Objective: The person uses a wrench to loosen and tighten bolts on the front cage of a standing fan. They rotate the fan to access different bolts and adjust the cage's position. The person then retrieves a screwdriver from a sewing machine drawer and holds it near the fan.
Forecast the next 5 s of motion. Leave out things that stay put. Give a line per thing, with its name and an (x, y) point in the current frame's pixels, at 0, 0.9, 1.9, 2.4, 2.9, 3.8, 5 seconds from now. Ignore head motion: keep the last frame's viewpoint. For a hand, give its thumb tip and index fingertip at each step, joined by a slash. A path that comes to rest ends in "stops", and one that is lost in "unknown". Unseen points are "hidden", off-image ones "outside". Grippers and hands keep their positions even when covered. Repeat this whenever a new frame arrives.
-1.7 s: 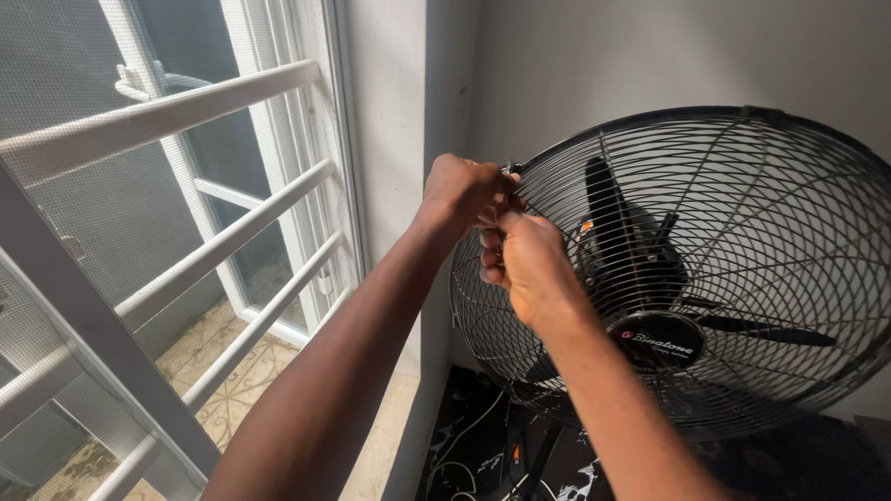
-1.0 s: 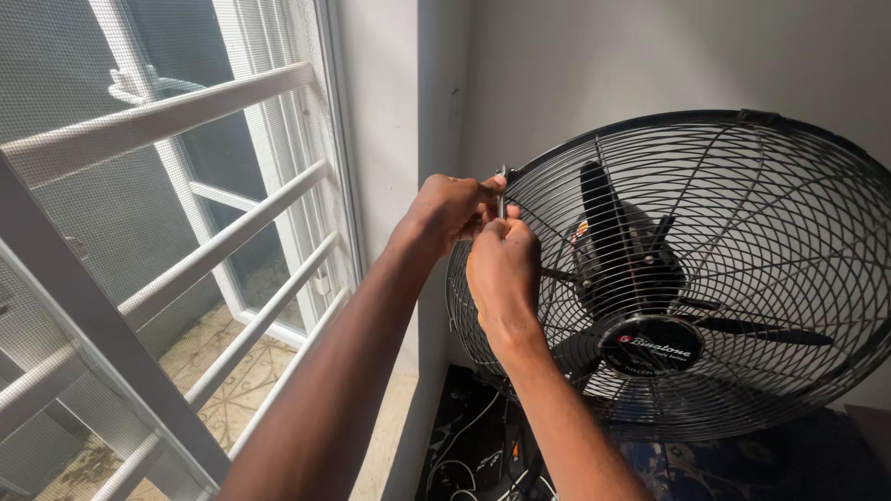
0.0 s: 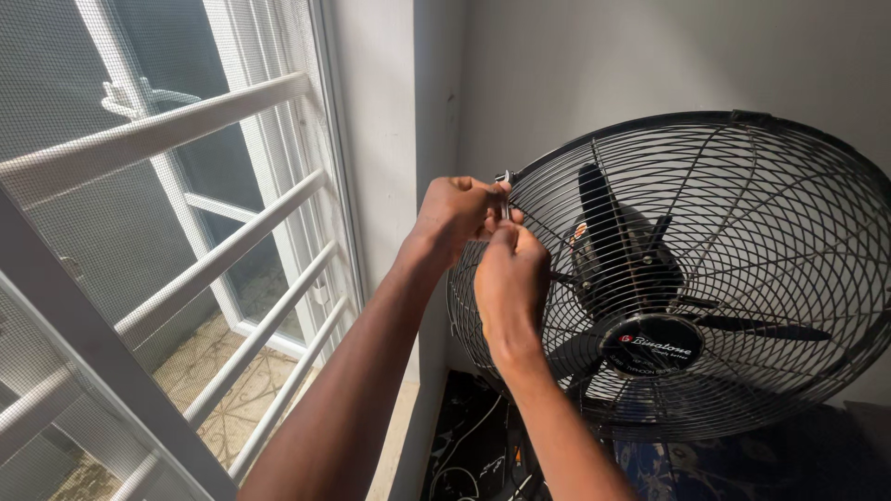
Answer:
silver open-ended wrench: (504, 210) (500, 215) (495, 219) (490, 232) (481, 240) (494, 226) (492, 164)
black standing fan with wire cage: (665, 278) (665, 278) (665, 278) (665, 278) (665, 278) (642, 299) (604, 287)
left hand: (502, 181)/(503, 198) (492, 196)/(503, 197) (497, 181)/(508, 192) (500, 188)/(503, 195) (461, 195)/(490, 227) (483, 193)/(510, 201) (502, 113)/(520, 146)
right hand: (507, 226)/(478, 240) (511, 219)/(480, 253) (497, 234)/(481, 290) (491, 237)/(466, 286) (471, 269)/(457, 310) (492, 239)/(491, 292) (507, 189)/(470, 199)

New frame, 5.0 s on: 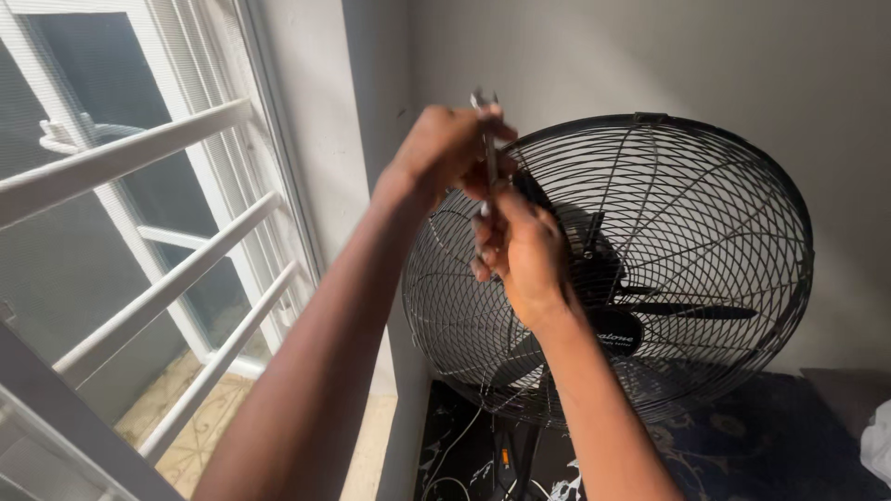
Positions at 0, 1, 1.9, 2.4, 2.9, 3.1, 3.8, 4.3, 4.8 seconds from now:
silver open-ended wrench: (490, 157) (449, 184) (451, 156) (455, 181) (453, 170) (452, 172) (429, 326) (447, 380) (444, 381)
black standing fan with wire cage: (607, 270) (632, 281) (621, 282) (617, 282) (613, 282) (602, 286) (548, 317) stops
left hand: (494, 107)/(512, 138) (501, 252)/(461, 213) (509, 254)/(450, 207) (508, 258)/(444, 218) (513, 262)/(444, 219) (485, 280)/(428, 239) (428, 339)/(442, 336) (406, 331)/(425, 330) (404, 334)/(426, 336)
right hand: (508, 181)/(470, 194) (440, 187)/(478, 189) (469, 173)/(476, 168) (460, 164)/(500, 181) (459, 164)/(477, 166) (453, 152)/(460, 158) (416, 331)/(420, 332) (450, 375)/(438, 388) (447, 384)/(433, 385)

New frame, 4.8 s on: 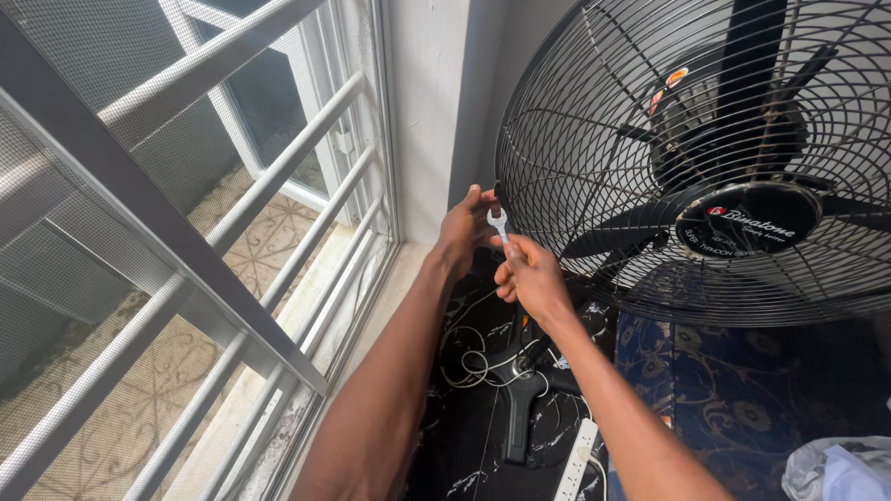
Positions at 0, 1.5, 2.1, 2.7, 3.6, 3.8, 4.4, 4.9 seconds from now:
silver open-ended wrench: (507, 244) (495, 237) (497, 237) (475, 227) (490, 217) (504, 220) (490, 241) (497, 225)
black standing fan with wire cage: (731, 139) (731, 139) (731, 139) (731, 139) (731, 139) (740, 173) (730, 180) (758, 194)
left hand: (476, 188)/(498, 196) (500, 212)/(505, 202) (497, 214)/(511, 199) (448, 224)/(481, 240) (462, 209)/(477, 210) (470, 196)/(481, 190) (460, 232)/(473, 236) (474, 231)/(483, 229)
right hand: (510, 247)/(494, 245) (492, 247)/(499, 222) (493, 233)/(496, 216) (477, 222)/(473, 215) (564, 94)/(593, 73) (567, 104)/(586, 96) (567, 113)/(573, 99) (552, 170)/(563, 153)

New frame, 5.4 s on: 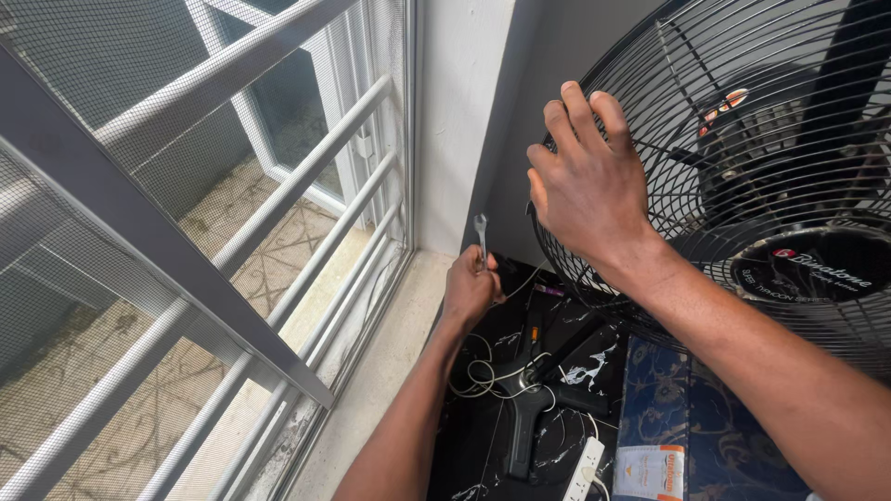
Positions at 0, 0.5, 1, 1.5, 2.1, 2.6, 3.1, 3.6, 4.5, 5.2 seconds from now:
silver open-ended wrench: (483, 248) (505, 253) (493, 237) (498, 235) (496, 247) (499, 246) (500, 243) (499, 245) (497, 249) (491, 245)
black standing fan with wire cage: (780, 174) (780, 169) (792, 171) (802, 168) (803, 172) (803, 163) (786, 165) (790, 159) (794, 164) (760, 156)
left hand: (485, 275)/(494, 264) (501, 253)/(510, 263) (492, 232)/(498, 247) (493, 236)/(502, 242) (490, 247)/(498, 258) (495, 245)/(502, 255) (491, 251)/(501, 253) (492, 252)/(500, 254) (489, 256)/(499, 261) (486, 240)/(494, 250)
right hand: (535, 173)/(550, 158) (528, 171)/(544, 134) (535, 176)/(552, 144) (571, 224)/(564, 150) (591, 235)/(560, 146) (595, 230)/(557, 149) (590, 229)/(547, 157) (589, 226)/(546, 151) (590, 228)/(550, 157) (577, 218)/(532, 153)

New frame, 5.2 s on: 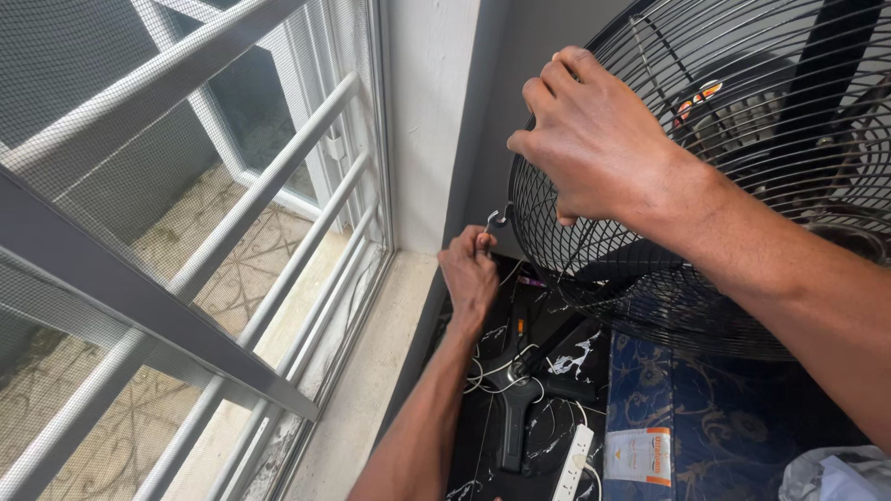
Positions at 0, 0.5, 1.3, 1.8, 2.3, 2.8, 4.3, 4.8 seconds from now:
silver open-ended wrench: (486, 234) (492, 238) (505, 231) (504, 229) (499, 232) (495, 219) (502, 217) (494, 217)
black standing fan with wire cage: (770, 157) (771, 158) (804, 158) (800, 157) (783, 162) (787, 157) (779, 151) (787, 157)
left hand: (481, 229)/(489, 239) (492, 229)/(510, 242) (502, 230)/(502, 246) (499, 227)/(509, 241) (499, 224)/(508, 238) (492, 212)/(508, 232) (498, 221)/(498, 233) (491, 224)/(493, 234)
right hand: (574, 212)/(531, 142) (572, 206)/(524, 138) (598, 216)/(555, 142) (595, 210)/(555, 142) (589, 183)/(557, 141) (584, 187)/(558, 138) (583, 195)/(554, 134) (589, 204)/(560, 138)

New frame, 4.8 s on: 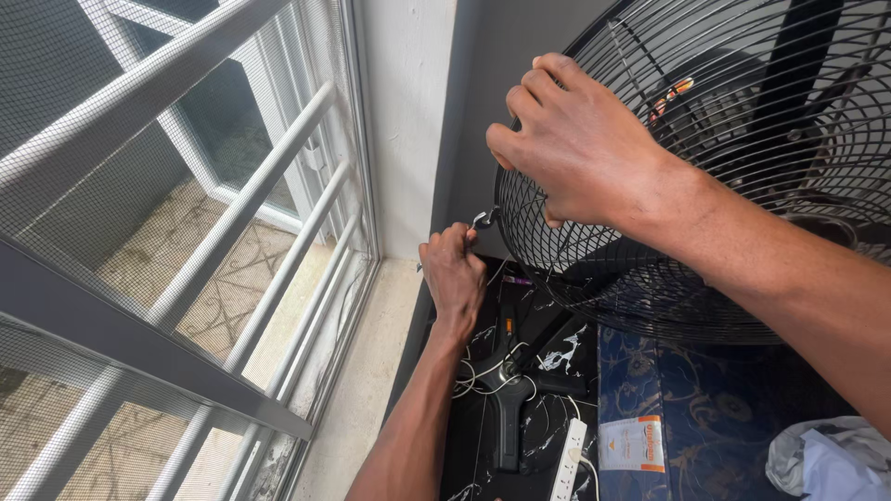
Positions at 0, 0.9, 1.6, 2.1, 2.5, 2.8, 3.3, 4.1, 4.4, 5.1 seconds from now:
silver open-ended wrench: (469, 231) (477, 234) (474, 240) (472, 243) (452, 249) (464, 243) (475, 215) (481, 95) (478, 90) (474, 91)
black standing fan with wire cage: (742, 149) (738, 147) (728, 147) (738, 148) (750, 147) (750, 147) (750, 147) (770, 125) (756, 127) (767, 114)
left hand: (466, 239)/(470, 248) (477, 232)/(482, 242) (472, 224)/(487, 239) (470, 231)/(482, 246) (451, 240)/(463, 240) (452, 228)/(462, 233) (468, 211)/(487, 233) (492, 152)/(487, 213) (495, 148)/(482, 206) (495, 153)/(475, 208)
right hand: (560, 211)/(523, 149) (557, 206)/(518, 145) (551, 192)/(515, 147) (552, 203)/(509, 139) (495, 250)/(479, 208) (478, 288)/(470, 241) (483, 224)/(488, 202) (484, 103)/(534, 103) (481, 99)/(533, 105) (474, 104)/(531, 104)

